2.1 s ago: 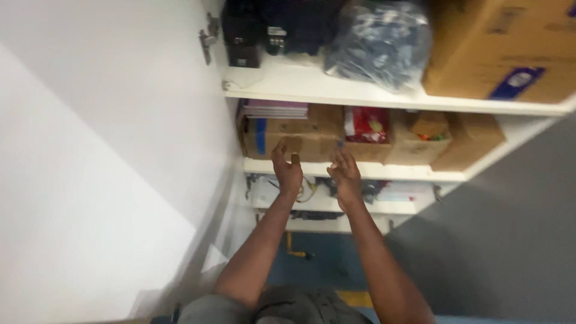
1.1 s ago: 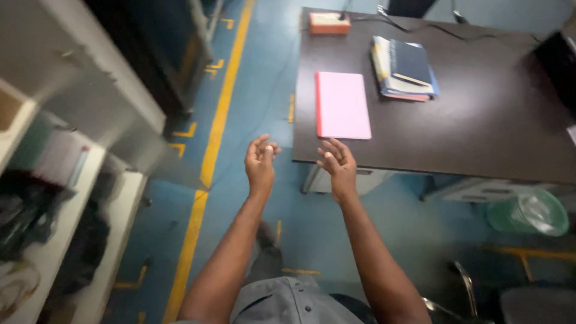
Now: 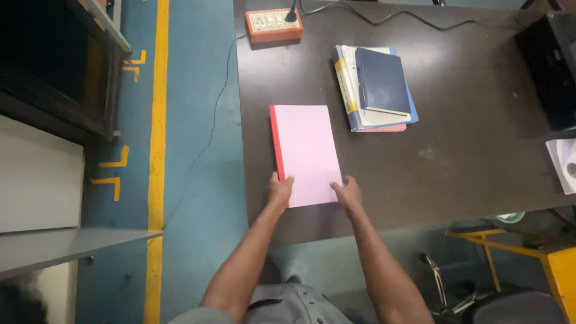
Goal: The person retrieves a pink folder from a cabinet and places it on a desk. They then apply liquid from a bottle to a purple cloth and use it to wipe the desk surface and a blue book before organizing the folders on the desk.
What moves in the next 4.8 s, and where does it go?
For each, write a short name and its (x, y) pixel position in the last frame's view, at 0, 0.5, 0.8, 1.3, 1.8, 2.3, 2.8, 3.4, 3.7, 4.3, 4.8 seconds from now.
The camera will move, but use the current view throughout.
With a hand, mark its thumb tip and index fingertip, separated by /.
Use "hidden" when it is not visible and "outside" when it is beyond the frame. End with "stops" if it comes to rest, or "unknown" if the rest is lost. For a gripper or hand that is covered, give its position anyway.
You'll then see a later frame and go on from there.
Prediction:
pink notebook with red spine: (305, 155) (277, 152) (196, 211) outside outside outside outside outside outside outside outside
left hand: (293, 176)/(282, 175) (258, 188)/(258, 183) (188, 276)/(192, 263) outside outside outside outside outside outside outside outside
right hand: (332, 182)/(348, 177) (308, 174)/(304, 169) (250, 246)/(235, 229) outside outside outside outside outside outside outside outside

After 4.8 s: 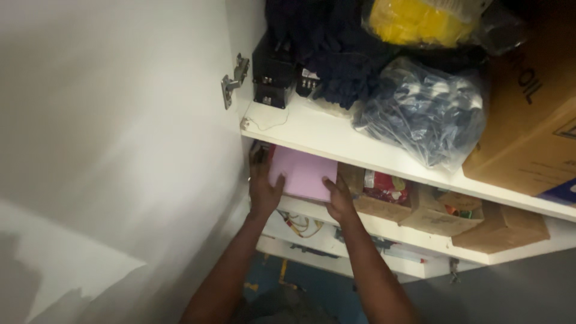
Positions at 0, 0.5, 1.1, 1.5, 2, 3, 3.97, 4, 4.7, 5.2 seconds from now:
pink notebook with red spine: (303, 168) (288, 159) (291, 157) (291, 156) (290, 156) (295, 156) (295, 156) (295, 156) hidden hidden
left hand: (282, 178)/(270, 157) (286, 185)/(260, 164) (303, 170)/(273, 154) (294, 175)/(270, 154) (276, 159)/(271, 148) (282, 159)/(282, 153) (357, 230)/(359, 218) (364, 238)/(365, 224) outside unknown
right hand: (325, 178)/(324, 169) (310, 162)/(329, 150) (306, 168)/(325, 153) (309, 173)/(313, 160) (314, 167)/(323, 161) (332, 194)/(335, 181) (431, 284)/(436, 273) (440, 297)/(445, 285) outside unknown

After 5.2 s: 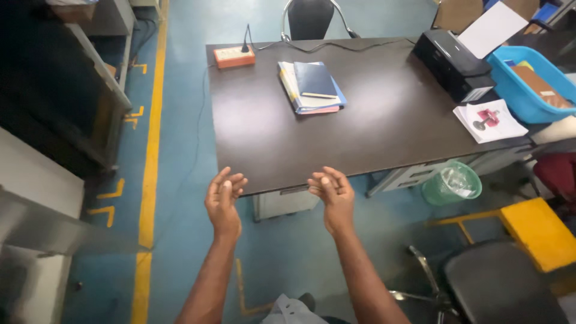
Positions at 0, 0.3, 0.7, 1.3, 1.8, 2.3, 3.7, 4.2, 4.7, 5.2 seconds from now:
plain dark blue book: (315, 79) (315, 79) (315, 79) (313, 78) (306, 90) (310, 84) (280, 129) (290, 120) (341, 120) (322, 115)
blue folder with papers and clear cover: (295, 91) (295, 91) (295, 91) (294, 85) (287, 94) (290, 86) (259, 132) (283, 125) stops
salmon pink folder: (322, 111) (322, 111) (322, 111) (322, 111) (322, 111) (322, 111) (297, 166) (302, 156) stops
left hand: (228, 182)/(229, 169) (274, 160)/(275, 150) (297, 118)/(294, 114) (298, 107)/(282, 96) (296, 120)/(276, 111) (294, 109)/(276, 97) (265, 168)/(252, 152) (282, 134)/(275, 138) (334, 135)/(332, 138) (317, 136)/(313, 140)
right hand: (324, 179)/(325, 169) (370, 162)/(368, 154) (354, 128)/(351, 127) (326, 91)/(336, 90) (320, 107)/(330, 102) (325, 100)/(332, 95) (301, 154)/(306, 140) (304, 148)/(308, 144) (358, 139)/(364, 135) (363, 130)/(365, 120)

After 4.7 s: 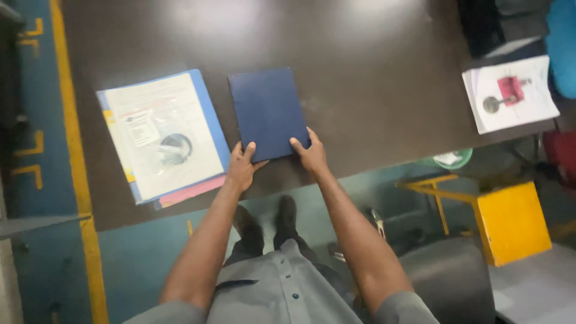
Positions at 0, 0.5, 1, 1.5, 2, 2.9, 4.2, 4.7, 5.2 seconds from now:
plain dark blue book: (268, 113) (231, 113) (232, 95) (251, 91) (257, 94) stops
left hand: (252, 141)/(255, 138) (221, 147)/(221, 147) (219, 123)/(220, 124) (235, 115)/(236, 114) (266, 125)/(252, 112) (456, 126)/(458, 119) (101, 216)/(100, 200) outside outside
right hand: (293, 141)/(306, 129) (307, 121)/(314, 102) (320, 114)/(327, 99) (294, 116)/(296, 111) (304, 125)/(307, 111) (481, 175)/(485, 168) (249, 152)/(249, 141) (123, 113)/(124, 105) outside

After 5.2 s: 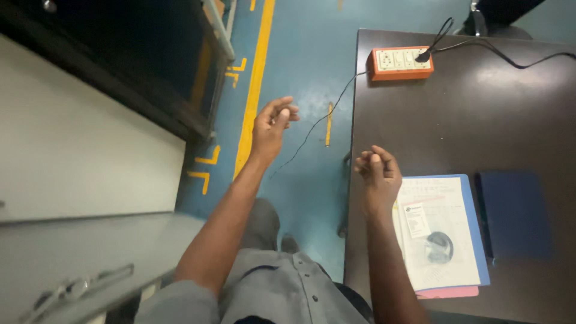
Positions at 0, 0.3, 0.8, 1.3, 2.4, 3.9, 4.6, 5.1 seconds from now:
left hand: (287, 110)/(292, 99) (294, 55)/(301, 46) outside outside outside outside outside outside
right hand: (376, 155)/(373, 148) (353, 113)/(352, 107) outside outside outside outside outside outside

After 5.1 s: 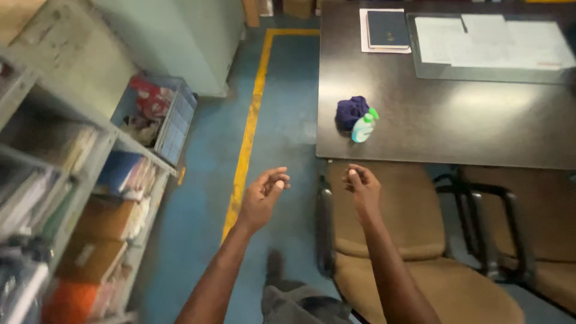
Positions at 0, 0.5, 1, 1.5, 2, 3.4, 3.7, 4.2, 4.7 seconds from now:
purple cloth: (351, 112) (355, 108) (331, 109) (321, 135) (316, 124) outside stops
small bunch of keys: hidden hidden (359, 122) (359, 122) (356, 116) (354, 1) (351, 40) hidden hidden
left hand: (281, 183)/(285, 170) (285, 88)/(293, 82) (326, 62)/(335, 62) (350, 122)/(371, 126) (356, 115)/(363, 116) (352, 9)/(355, 11) (352, 44)/(354, 46) (363, 64)/(367, 67) (371, 54)/(366, 60)
right hand: (352, 172)/(350, 167) (334, 113)/(359, 104) (333, 108)/(336, 111) (333, 140)/(329, 140) (325, 131)/(323, 132) outside (348, 2)/outside stops

